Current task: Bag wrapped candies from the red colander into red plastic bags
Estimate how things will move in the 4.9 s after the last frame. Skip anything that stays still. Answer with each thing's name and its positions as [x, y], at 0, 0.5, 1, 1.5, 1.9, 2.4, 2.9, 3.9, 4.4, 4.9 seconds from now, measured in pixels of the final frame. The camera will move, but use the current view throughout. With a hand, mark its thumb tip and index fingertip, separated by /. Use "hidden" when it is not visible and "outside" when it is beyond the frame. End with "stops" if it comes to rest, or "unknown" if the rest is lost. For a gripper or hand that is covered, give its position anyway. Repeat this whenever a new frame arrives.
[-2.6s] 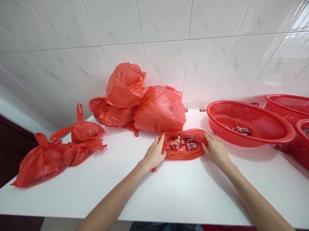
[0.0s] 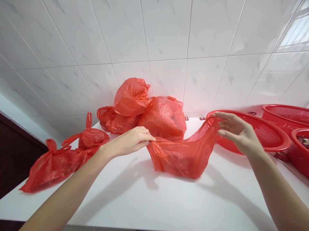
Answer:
red plastic bag with candies: [182, 156] [178, 155] [174, 154] [173, 153] [171, 154] [171, 153] [171, 153] [177, 158] [179, 163] [181, 163]
left hand: [149, 140]/[157, 144] [149, 143]/[157, 141] [144, 146]/[146, 142] [137, 138]/[131, 150] [127, 138]/[125, 135] [137, 143]/[138, 140] [141, 130]/[142, 127] [169, 130]/[167, 127] [177, 133]/[178, 131] [176, 137]/[176, 124]
right hand: [218, 130]/[215, 115] [197, 130]/[190, 133] [192, 130]/[189, 134] [193, 129]/[191, 132] [192, 129]/[191, 132] [192, 131]/[190, 133] [191, 132]/[188, 133] [177, 131]/[177, 126] [168, 147]/[170, 143] unknown

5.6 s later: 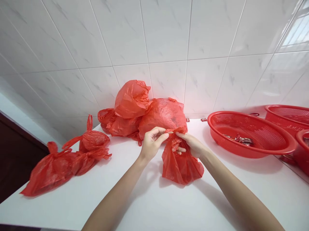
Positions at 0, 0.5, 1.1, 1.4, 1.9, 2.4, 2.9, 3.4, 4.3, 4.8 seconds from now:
red plastic bag with candies: [182, 164] [182, 166] [182, 165] [182, 164] [183, 161] [183, 162] [182, 162] [179, 163] [173, 166] [176, 166]
left hand: [169, 133]/[169, 135] [172, 142]/[170, 145] [170, 144]/[172, 153] [173, 146]/[175, 150] [171, 148]/[173, 134] [179, 145]/[180, 137] [172, 137]/[173, 136] [170, 137]/[170, 139] [150, 140]/[149, 144] [173, 163]/[165, 142]
right hand: [174, 131]/[174, 141] [169, 136]/[171, 144] [173, 129]/[170, 139] [175, 131]/[172, 137] [178, 129]/[177, 136] [177, 130]/[180, 143] [177, 133]/[173, 135] [177, 137]/[170, 137] [184, 164]/[175, 158] [190, 152]/[184, 140]

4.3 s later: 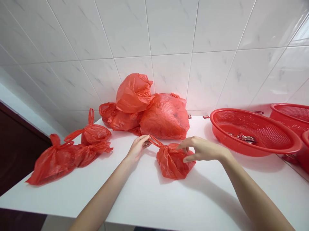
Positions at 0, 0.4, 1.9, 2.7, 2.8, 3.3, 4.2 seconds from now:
red plastic bag with candies: [175, 162] [178, 161] [68, 142] stops
red plastic bag with loop handles: hidden hidden hidden hidden hidden [169, 98] [185, 110]
puffy red bag of spare bags: [134, 93] [134, 93] [134, 93] [137, 89] [139, 88] [137, 102] [134, 110]
left hand: [152, 135]/[151, 138] [174, 158]/[166, 137] [89, 113]/[89, 108] [142, 77]/[142, 82] [141, 71]/[142, 77] [160, 97]/[163, 96] [136, 108]/[139, 106]
right hand: [185, 160]/[176, 154] [193, 149]/[186, 136] [216, 132]/[213, 128] [204, 138]/[200, 130] [204, 137]/[199, 130] [192, 128]/[189, 109] [182, 132]/[178, 124]

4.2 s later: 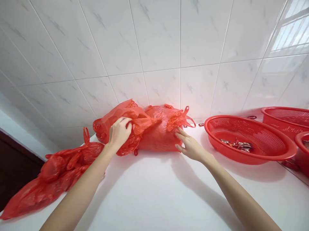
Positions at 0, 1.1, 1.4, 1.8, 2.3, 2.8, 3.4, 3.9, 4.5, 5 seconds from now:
red plastic bag with loop handles: [179, 121] [190, 135] [192, 142] [194, 152] [179, 147] [183, 158] [190, 153] [191, 150] [177, 162] [176, 160]
puffy red bag of spare bags: [127, 125] [122, 120] [122, 119] [121, 121] [131, 102] [133, 108] stops
left hand: [129, 123]/[133, 121] [135, 122]/[131, 112] [133, 134]/[135, 129] [129, 141]/[106, 127] [136, 108]/[128, 100] [176, 154]/[178, 132] [186, 163]/[182, 146] [163, 154]/[169, 156] [164, 159]/[165, 152] [158, 158]/[163, 159]
right hand: [177, 144]/[172, 136] [192, 151]/[186, 147] [190, 147]/[196, 149] [196, 134]/[197, 143] [191, 139]/[189, 146] [191, 145]/[192, 156] [209, 126]/[212, 141] [224, 115]/[237, 133] [185, 153]/[179, 138] [185, 141]/[185, 140]

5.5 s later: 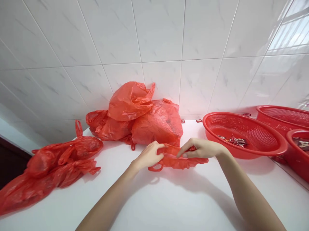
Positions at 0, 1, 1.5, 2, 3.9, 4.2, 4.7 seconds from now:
red plastic bag with loop handles: [179, 159] [190, 173] [191, 175] [184, 167] [172, 174] [171, 166] [169, 163]
handful of wrapped candies: [234, 141] [223, 139] [217, 139] [220, 135] [166, 169] [166, 169] [165, 164]
left hand: [160, 155]/[168, 147] [166, 174]/[175, 159] [165, 173]/[174, 159] [163, 165]/[169, 150] [157, 179]/[163, 172] [153, 169]/[165, 159] [136, 161]/[151, 153]

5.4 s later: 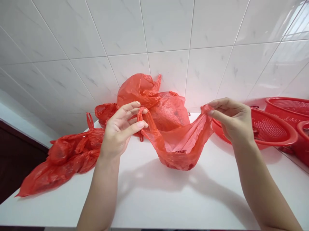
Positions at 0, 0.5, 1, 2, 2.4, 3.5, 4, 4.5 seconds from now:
red plastic bag with loop handles: [179, 149] [166, 150] [179, 142] [167, 147] [166, 147] [177, 152] [166, 151] [175, 140]
handful of wrapped candies: [179, 154] [163, 152] [181, 143] hidden hidden [173, 153] hidden hidden
left hand: [145, 122]/[141, 106] [150, 123]/[145, 106] [167, 135]/[168, 122] [156, 118]/[158, 118] [157, 127]/[157, 114] [171, 131]/[171, 136] [153, 133]/[153, 118] [143, 137]/[142, 133]
right hand: [206, 111]/[209, 107] [191, 145]/[200, 146] [194, 125]/[191, 115] [159, 152]/[157, 125] [169, 132]/[159, 131] [173, 131]/[169, 131] [178, 120]/[171, 133] [191, 111]/[185, 120]

